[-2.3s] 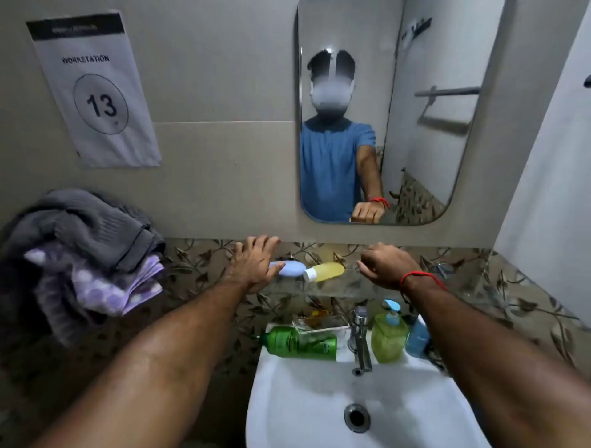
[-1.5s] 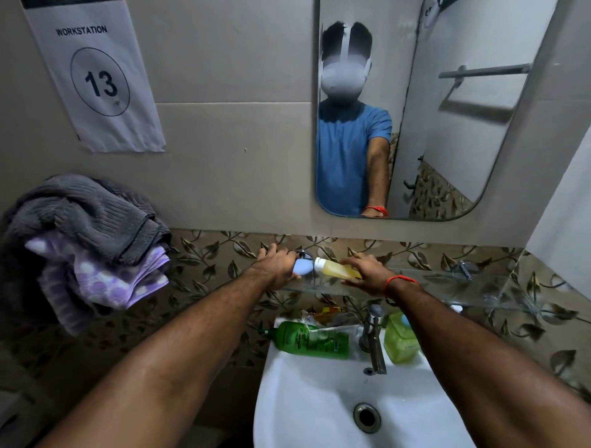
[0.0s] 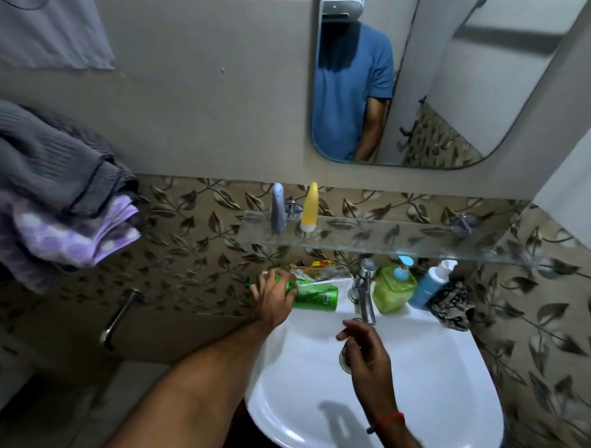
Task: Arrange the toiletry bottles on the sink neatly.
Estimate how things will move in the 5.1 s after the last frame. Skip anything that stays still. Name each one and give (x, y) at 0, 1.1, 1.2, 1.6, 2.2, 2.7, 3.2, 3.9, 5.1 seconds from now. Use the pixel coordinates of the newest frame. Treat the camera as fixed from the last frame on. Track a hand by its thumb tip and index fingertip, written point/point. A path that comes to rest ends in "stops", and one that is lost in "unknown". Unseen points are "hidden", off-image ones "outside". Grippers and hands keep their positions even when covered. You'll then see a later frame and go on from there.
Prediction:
tall green pump bottle: (303, 295) (297, 293) (297, 293) (297, 291) (281, 300) (255, 309) (288, 308) (366, 175) (356, 185)
left hand: (295, 290)/(292, 278) (242, 298)/(249, 310) (260, 293)/(272, 310) (290, 274)/(286, 296) (279, 281)/(282, 294) (256, 289)/(258, 302) (308, 293)/(285, 292) (397, 162)/(367, 132) (402, 258)/(393, 236)
right hand: (351, 342)/(343, 326) (338, 382)/(327, 365) (348, 386)/(338, 366) (375, 393)/(365, 372) (365, 382)/(357, 365) (355, 385)/(345, 374) (295, 374)/(317, 315) (359, 208)/(387, 163) (381, 289)/(406, 273)

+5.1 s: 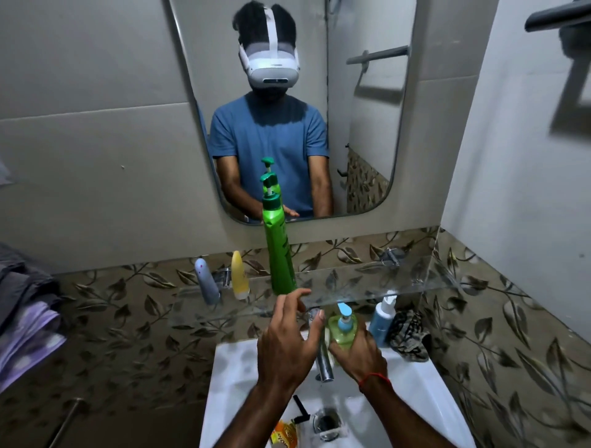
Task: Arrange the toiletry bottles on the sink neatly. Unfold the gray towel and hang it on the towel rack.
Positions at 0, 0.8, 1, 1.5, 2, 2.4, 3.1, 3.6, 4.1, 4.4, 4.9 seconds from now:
yellow-green soap dispenser: (343, 332) (349, 258) (345, 256) (345, 256) (345, 256) (345, 256) (345, 256) (345, 256) hidden hidden hidden
blue bottle with white pump: (381, 321) (381, 321) (381, 321) (381, 319) (396, 323) (401, 247) (393, 244) hidden hidden hidden hidden
gray ribbed towel: (23, 282) (23, 282) (23, 282) (23, 282) (23, 282) (23, 282) (23, 282) (23, 282) outside outside outside
left hand: (322, 312)/(311, 291) (303, 318)/(301, 317) (288, 310)/(284, 300) (285, 288)/(282, 278) (287, 297)/(284, 289) (289, 308)/(286, 303) (196, 323)/(191, 312) (0, 359)/outside outside outside outside
right hand: (328, 340)/(352, 316) (334, 258)/(366, 230) (350, 259)/(376, 240) (366, 326)/(396, 310) (387, 319)/(413, 311) (388, 242)/(410, 227) (376, 253)/(385, 239) (68, 340)/(78, 310) outside outside outside

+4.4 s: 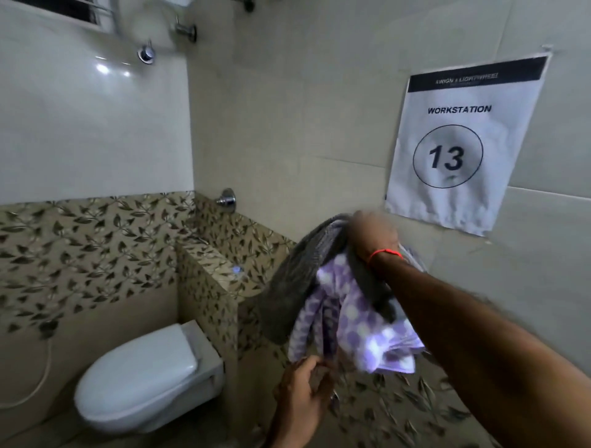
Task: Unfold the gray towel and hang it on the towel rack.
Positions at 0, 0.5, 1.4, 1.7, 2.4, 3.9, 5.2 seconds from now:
gray ribbed towel: (319, 257) (303, 299) (324, 299) (337, 366) outside outside hidden
left hand: (337, 378)/(339, 367) (333, 337)/(344, 350) (262, 329)/(293, 320) (332, 362)/(327, 330) (371, 425)/(352, 390) (190, 386)/(203, 366) (356, 396)/(418, 417)
right hand: (352, 229)/(360, 222) (370, 228)/(369, 214) (350, 334)/(360, 293) (402, 432)/(395, 360) (451, 387)/(438, 383) outside outside/(448, 413)

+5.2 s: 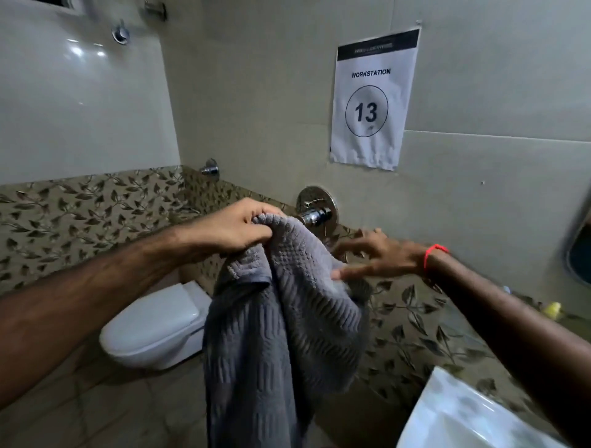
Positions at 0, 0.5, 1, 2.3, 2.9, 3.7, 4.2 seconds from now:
gray ribbed towel: (277, 323) (283, 293) (291, 331) hidden hidden hidden hidden
left hand: (264, 236)/(292, 239) (187, 182)/(222, 162) (207, 249)/(236, 239) unknown
right hand: (334, 274)/(328, 256) (392, 188)/(395, 194) (365, 250)/(376, 252) unknown

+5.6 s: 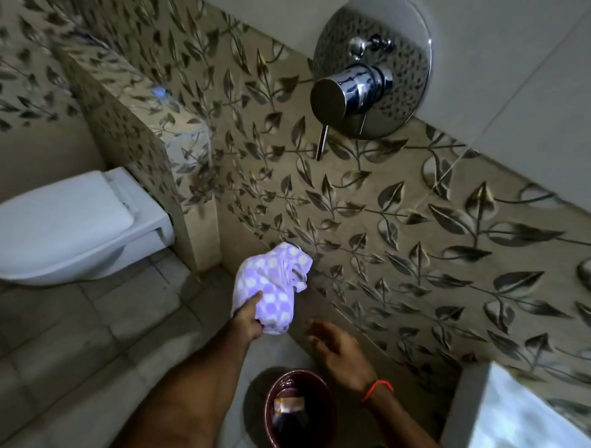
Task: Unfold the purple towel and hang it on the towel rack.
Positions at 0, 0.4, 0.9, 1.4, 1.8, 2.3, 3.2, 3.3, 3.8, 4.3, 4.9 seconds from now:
purple polka-dot towel: (271, 286) (264, 316) outside hidden outside hidden hidden hidden hidden hidden hidden
left hand: (260, 292)/(269, 301) (257, 250)/(246, 252) unknown
right hand: (314, 339)/(307, 322) (317, 352)/(327, 305) outside unknown

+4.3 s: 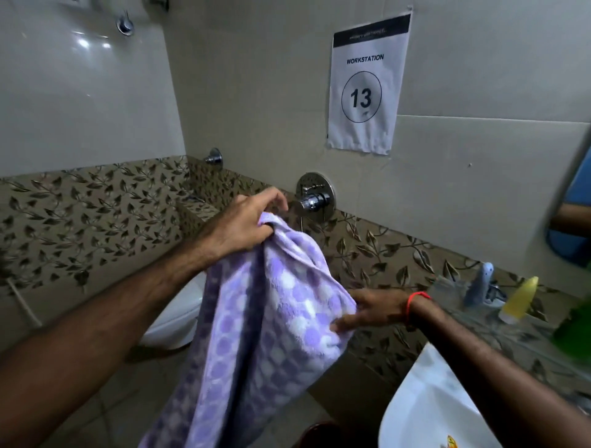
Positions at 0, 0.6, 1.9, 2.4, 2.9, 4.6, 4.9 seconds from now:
purple polka-dot towel: (263, 328) (265, 286) hidden hidden hidden hidden hidden
left hand: (263, 224)/(282, 211) (223, 181)/(245, 174) unknown
right hand: (333, 329)/(336, 323) (300, 291)/(298, 270) unknown

